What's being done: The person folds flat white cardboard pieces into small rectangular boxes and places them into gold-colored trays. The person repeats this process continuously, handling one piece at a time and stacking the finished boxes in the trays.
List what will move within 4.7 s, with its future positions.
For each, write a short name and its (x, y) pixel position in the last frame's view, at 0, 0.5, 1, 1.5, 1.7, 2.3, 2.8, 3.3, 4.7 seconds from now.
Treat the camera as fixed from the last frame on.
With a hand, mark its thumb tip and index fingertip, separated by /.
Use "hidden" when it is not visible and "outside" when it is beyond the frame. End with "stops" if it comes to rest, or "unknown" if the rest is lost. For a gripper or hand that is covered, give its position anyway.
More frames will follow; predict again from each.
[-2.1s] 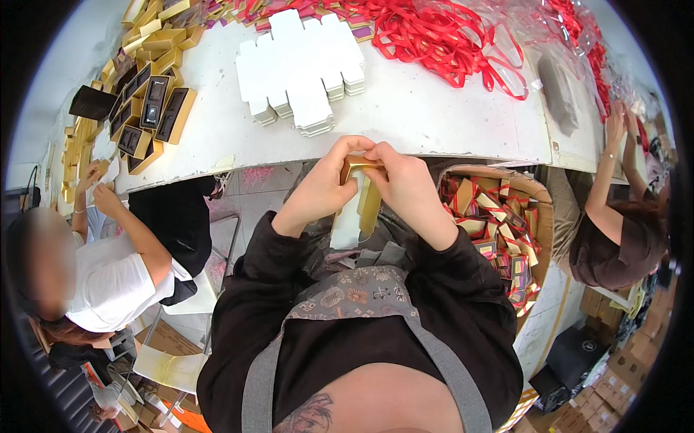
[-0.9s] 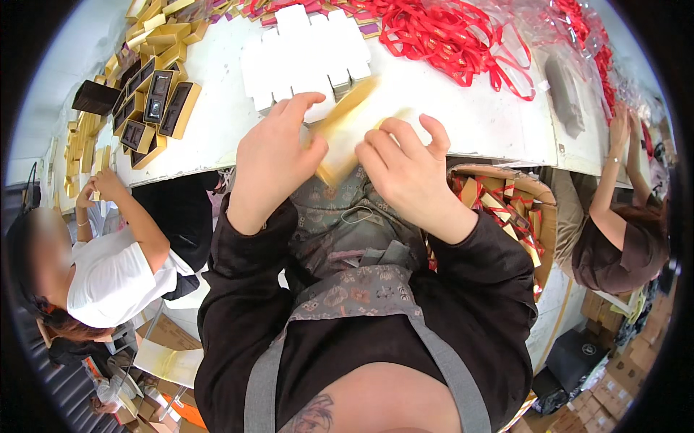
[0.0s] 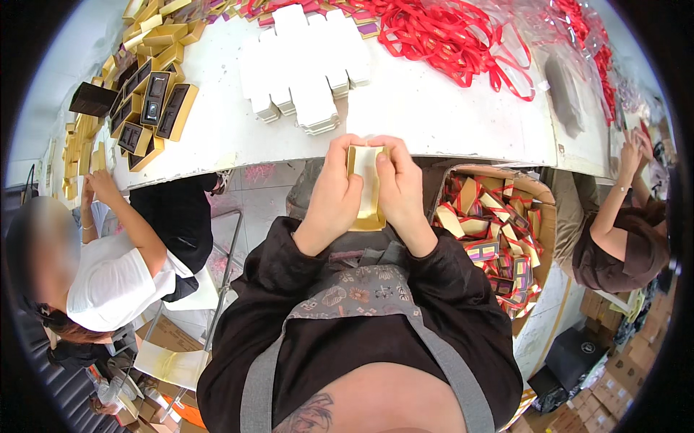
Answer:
gold and white cardboard box: (367, 186) (365, 198) (366, 208) (363, 203) (368, 204) (109, 39) stops
gold and white cardboard box: (303, 61) (303, 61) (303, 61) (303, 61) (303, 61) (322, 55) (324, 110) (367, 137) (384, 172)
left hand: (349, 180)/(356, 140) (352, 184)/(360, 156) (358, 200)/(370, 156) (356, 163)/(363, 144) (359, 165)/(362, 147) (260, 104)/(234, 82) (219, 138)/(273, 103) (347, 150)/(332, 127) (359, 184)/(359, 124)
right hand: (381, 155)/(375, 142) (379, 168)/(382, 162) (375, 186)/(376, 169) (380, 172)/(379, 157) (370, 171)/(367, 157) (369, 40)/(384, 44) (399, 104)/(391, 99) (404, 170)/(387, 147) (403, 176)/(423, 132)

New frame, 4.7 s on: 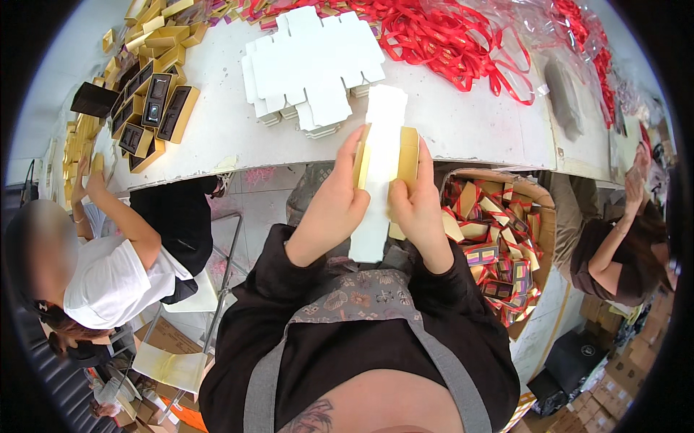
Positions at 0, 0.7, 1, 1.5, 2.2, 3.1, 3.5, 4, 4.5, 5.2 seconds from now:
gold and white cardboard box: (381, 175) (371, 238) (371, 244) (372, 249) (366, 249) (344, 166) (361, 184) (365, 199) (366, 200) (359, 206)
left hand: (356, 187)/(356, 127) (358, 233)/(362, 193) (352, 234)/(365, 196) (354, 236)/(369, 212) (358, 210)/(358, 205) (320, 161)/(300, 109) (347, 182)/(349, 150) (350, 188)/(357, 152) (370, 186)/(357, 154) (355, 166)/(365, 147)
right hand: (399, 180)/(420, 136) (386, 203)/(387, 196) (387, 210)/(392, 203) (391, 218)/(389, 205) (384, 220)/(384, 209) (377, 188)/(387, 149) (369, 171)/(369, 151) (386, 170)/(381, 157) (380, 177)/(374, 161) (383, 176)/(382, 164)

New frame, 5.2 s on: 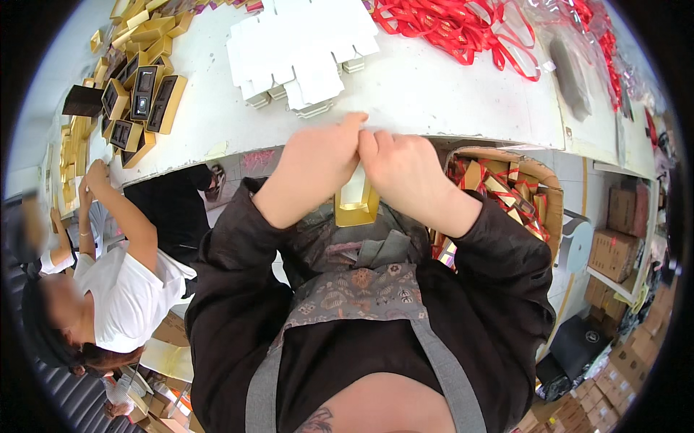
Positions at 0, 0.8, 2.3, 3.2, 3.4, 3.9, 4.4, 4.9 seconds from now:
gold and white cardboard box: (357, 189) (306, 175) hidden hidden hidden hidden hidden hidden
gold and white cardboard box: (306, 36) (306, 36) (329, 11) (400, 137) (403, 142) (358, 126) (341, 135) (354, 189)
left hand: (351, 147)/(361, 125) (261, 157)/(289, 120) (246, 63)/(219, 49) (369, 170)/(359, 133) (402, 168)/(368, 124) (347, 149)/(322, 101) (329, 156)/(306, 95) (335, 194)/(345, 153)
right hand: (381, 156)/(380, 144) (338, 191)/(313, 154) (407, 14)/(390, 27) (402, 145)/(408, 129) (402, 147)/(411, 127) (376, 150)/(384, 117) (367, 167)/(373, 124) (370, 162)/(366, 149)

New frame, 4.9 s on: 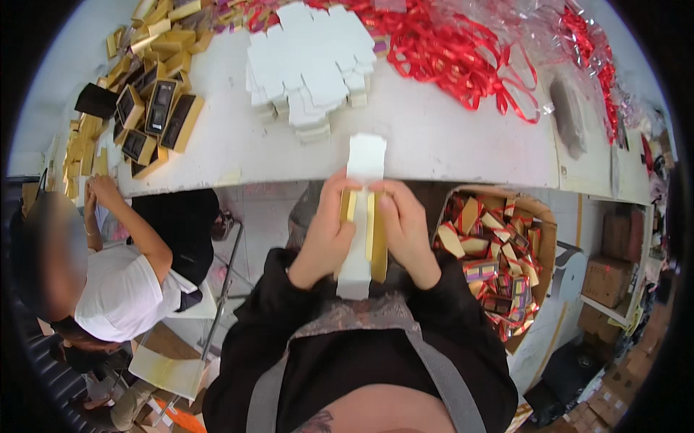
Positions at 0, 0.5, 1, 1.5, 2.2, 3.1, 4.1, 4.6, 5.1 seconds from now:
gold and white cardboard box: (362, 222) (368, 239) (369, 247) (362, 244) (350, 245) (348, 214) (352, 234) (350, 237) (346, 237)
left hand: (345, 226)/(356, 189) (352, 229)/(356, 191) (349, 229)/(371, 206) (348, 229)/(364, 215) (341, 195)/(351, 166) (331, 213)/(329, 173) (349, 226)/(346, 184) (341, 211)/(350, 181) (337, 197)/(343, 154)
right hand: (379, 199)/(375, 186) (386, 202)/(396, 190) (390, 208)/(382, 205) (374, 217)/(373, 189) (363, 210)/(356, 187) (358, 190)/(350, 168) (362, 212)/(356, 193) (366, 219)/(362, 208) (362, 202)/(359, 193)

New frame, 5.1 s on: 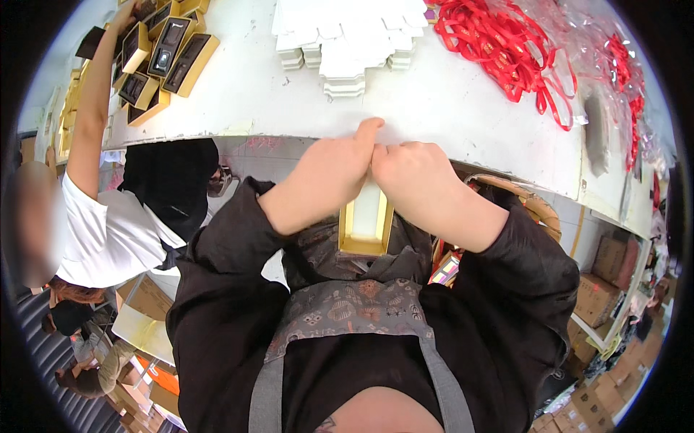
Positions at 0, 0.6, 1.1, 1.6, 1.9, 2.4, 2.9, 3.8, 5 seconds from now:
gold and white cardboard box: (349, 15) (355, 8) (378, 9) (359, 80) (387, 127) (410, 156) (427, 169) (386, 177) (387, 204)
left hand: (361, 165)/(377, 119) (252, 38)/(225, 22) (278, 63)/(259, 38) (299, 113)/(303, 79) (340, 126)/(304, 74) (389, 188)/(372, 156) (409, 189)/(401, 138) (352, 192)/(355, 123) (376, 190)/(394, 144)
right hand: (389, 175)/(388, 165) (402, 5)/(425, 4) (448, 6)/(448, 2) (444, 117)/(447, 108) (447, 188)/(393, 141) (422, 156)/(426, 141) (427, 189)/(441, 162) (399, 212)/(425, 172) (421, 174)/(428, 158)

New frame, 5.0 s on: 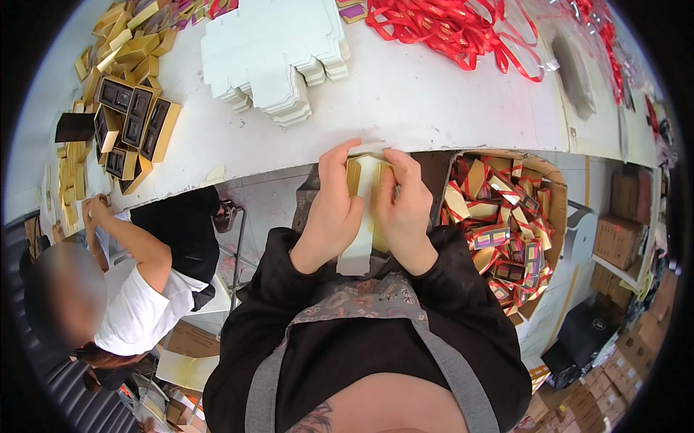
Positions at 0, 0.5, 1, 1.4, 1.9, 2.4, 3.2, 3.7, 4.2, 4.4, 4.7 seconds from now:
gold and white cardboard box: (364, 208) (360, 217) (363, 216) (355, 217) (354, 220) (357, 221) (353, 227) (350, 227) (342, 232) stops
left hand: (349, 198)/(352, 150) (344, 203)/(356, 164) (350, 201)/(366, 170) (348, 182)/(351, 165) (342, 185)/(351, 168) (352, 206)/(357, 153) (352, 204)/(366, 166) (337, 195)/(353, 169) (344, 194)/(355, 166) (352, 187)/(359, 165) (339, 182)/(346, 153)
right hand: (388, 170)/(389, 154) (381, 178)/(380, 170) (385, 182)/(390, 154) (376, 179)/(373, 157) (368, 205)/(363, 177) (365, 196)/(371, 165) (371, 197)/(373, 171) (366, 195)/(364, 174) (364, 194)/(370, 184) (369, 193)/(367, 182) (362, 191)/(360, 180)

